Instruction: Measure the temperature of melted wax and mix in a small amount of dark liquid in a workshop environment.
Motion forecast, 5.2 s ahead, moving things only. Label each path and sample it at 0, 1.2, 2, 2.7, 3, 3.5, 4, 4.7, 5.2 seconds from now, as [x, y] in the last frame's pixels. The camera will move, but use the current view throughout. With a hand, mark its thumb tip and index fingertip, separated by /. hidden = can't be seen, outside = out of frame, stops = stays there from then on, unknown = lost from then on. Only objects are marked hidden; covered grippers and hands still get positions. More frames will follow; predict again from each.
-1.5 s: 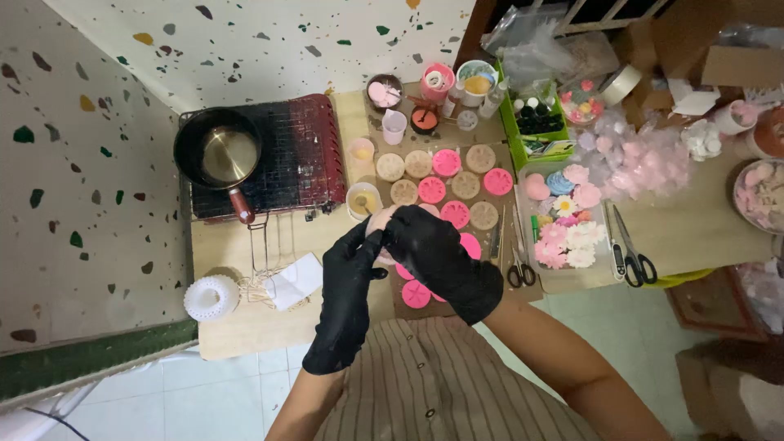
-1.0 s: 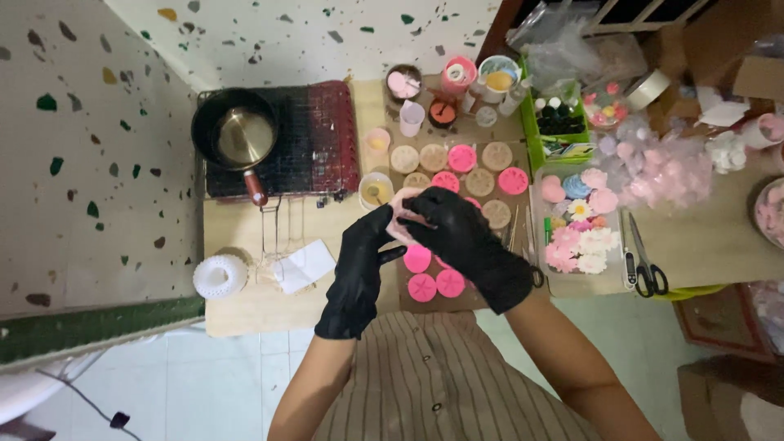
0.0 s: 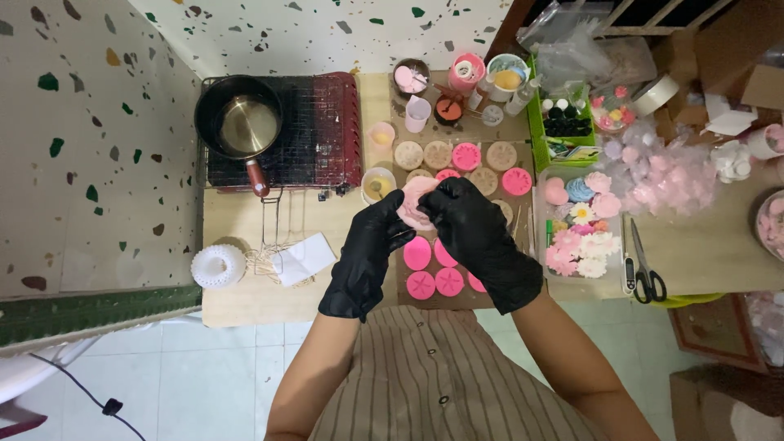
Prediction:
pale pink silicone mold: [419, 202] [412, 230] [409, 216] stops
white cup of yellow wax: [379, 185] [379, 185] [379, 185] [366, 186] [361, 194] [346, 220] stops
metal spoon coated in yellow wax: [381, 192] [381, 192] [381, 192] [373, 193] [365, 187] [353, 218] stops
small translucent cup of peach wax: [381, 135] [381, 135] [381, 135] [381, 135] [381, 135] [381, 135] [381, 135] [378, 150] [395, 226]
left hand: [392, 197]/[405, 201] [401, 224]/[404, 223] [391, 231]/[393, 228] [389, 212]/[362, 195] [379, 223]/[354, 208] [368, 236]/[338, 219] [359, 236]/[322, 221] [339, 278]/[315, 273] [334, 284]/[314, 274]
right hand: [432, 214]/[422, 204] [511, 268]/[499, 271] [440, 242]/[444, 229] [395, 210]/[395, 209] [405, 201]/[393, 197] [396, 227]/[383, 203] [376, 161]/[374, 124] [378, 161]/[374, 140] [394, 240]/[389, 218]

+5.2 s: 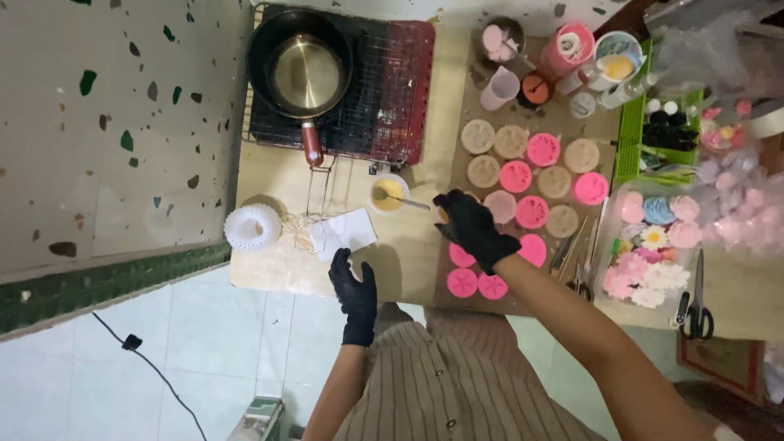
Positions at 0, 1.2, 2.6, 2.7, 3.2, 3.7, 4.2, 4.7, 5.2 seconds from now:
small translucent cup of peach wax: [443, 213] [429, 225] stops
thin metal stirring spoon: [521, 56] [527, 49] [451, 226] [450, 227] hidden hidden hidden [440, 229] [435, 230]
left hand: [366, 264]/[347, 250] [350, 277]/[331, 266] [422, 254]/[401, 223] [432, 255]/[408, 219] [441, 241]/[425, 207] [436, 241]/[426, 211] [434, 242]/[424, 211] [438, 242]/[423, 212] [437, 239]/[427, 220]
right hand: [438, 227]/[438, 203] [539, 63]/[538, 87] [471, 228]/[482, 233] [464, 235]/[472, 238] [436, 231]/[441, 230] [440, 228]/[439, 229] [442, 237]/[433, 227] [449, 227]/[446, 225] [444, 230]/[442, 229]

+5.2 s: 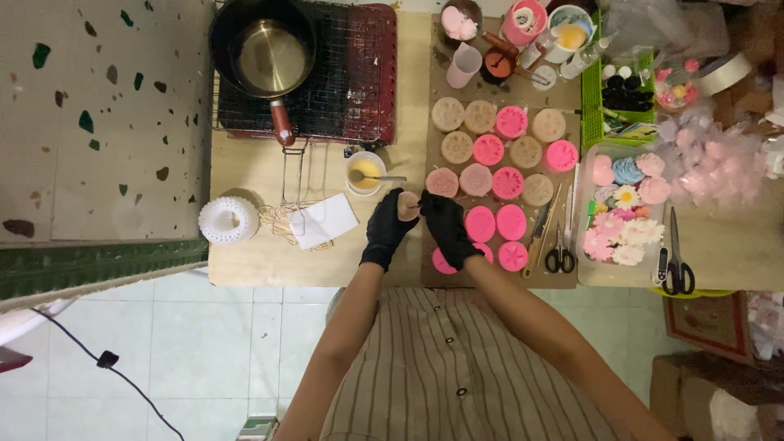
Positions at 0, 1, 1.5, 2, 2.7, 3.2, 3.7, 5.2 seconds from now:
right hand: [425, 204]/[423, 205] [431, 205]/[421, 198] [417, 213]/[410, 210] [424, 195]/[415, 187] [415, 201]/[410, 194] [415, 203]/[407, 196] [412, 207]/[411, 202] [420, 196]/[421, 195]

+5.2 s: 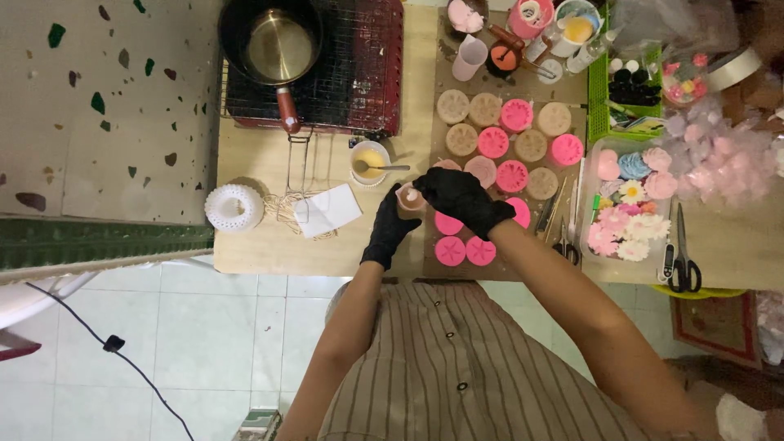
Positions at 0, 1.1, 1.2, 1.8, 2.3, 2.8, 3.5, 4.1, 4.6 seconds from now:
thin metal stirring spoon: [416, 190] [460, 174] [458, 175] outside [492, 14] [462, 129] [424, 190] [417, 186] hidden
small pale lump of wax: [410, 194] [429, 184] [427, 186] outside hidden hidden hidden hidden hidden
left hand: [421, 222]/[400, 184] [387, 219]/[380, 198] [387, 219]/[381, 199] [377, 230]/[374, 219] [365, 232]/[362, 223] [381, 223]/[373, 209] [419, 202]/[409, 177] [421, 206]/[408, 180] [424, 208]/[403, 182]
right hand: [421, 189]/[423, 188] [489, 153]/[474, 171] [487, 161]/[470, 170] [539, 17]/[537, 10] [500, 32]/[502, 31] [503, 127]/[494, 135] [432, 197]/[436, 196] [421, 185]/[428, 187] [417, 187]/[417, 185]

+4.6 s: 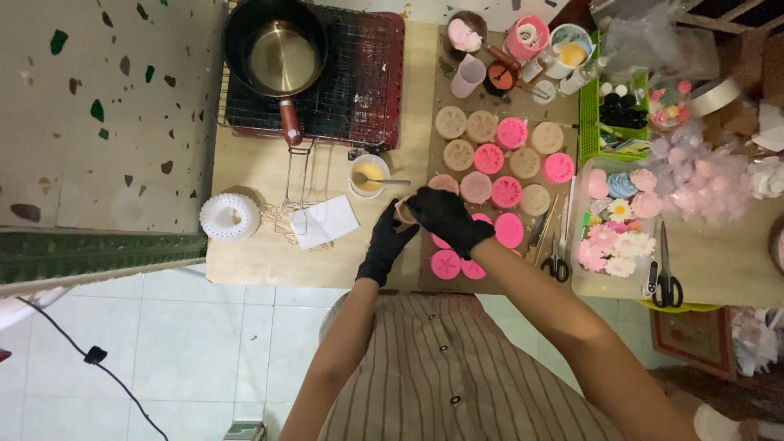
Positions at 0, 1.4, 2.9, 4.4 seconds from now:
left hand: [418, 228]/[397, 200] [405, 214]/[398, 220] [402, 214]/[397, 219] [401, 214]/[395, 212]

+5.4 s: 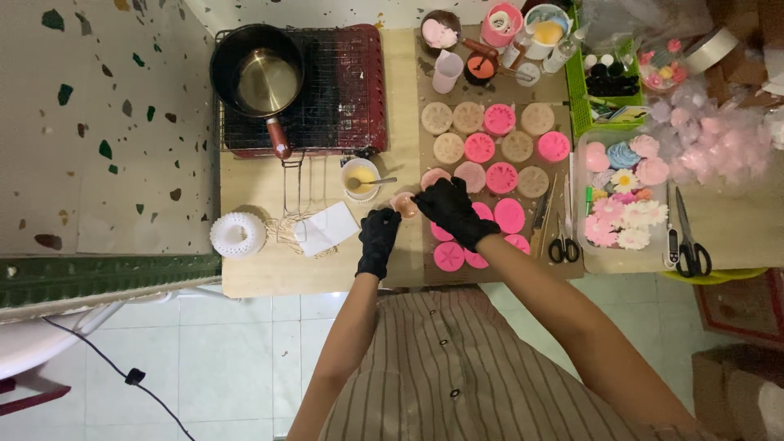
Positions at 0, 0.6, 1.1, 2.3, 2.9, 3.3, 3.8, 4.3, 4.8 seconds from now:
right hand: [416, 201]/[423, 204] [410, 200]/[416, 201] [416, 210]/[418, 207] [403, 211]/[409, 211] [410, 204]/[413, 203] [411, 204]/[414, 204] [413, 200]/[420, 200] [413, 208]/[423, 210] [407, 210]/[423, 181]

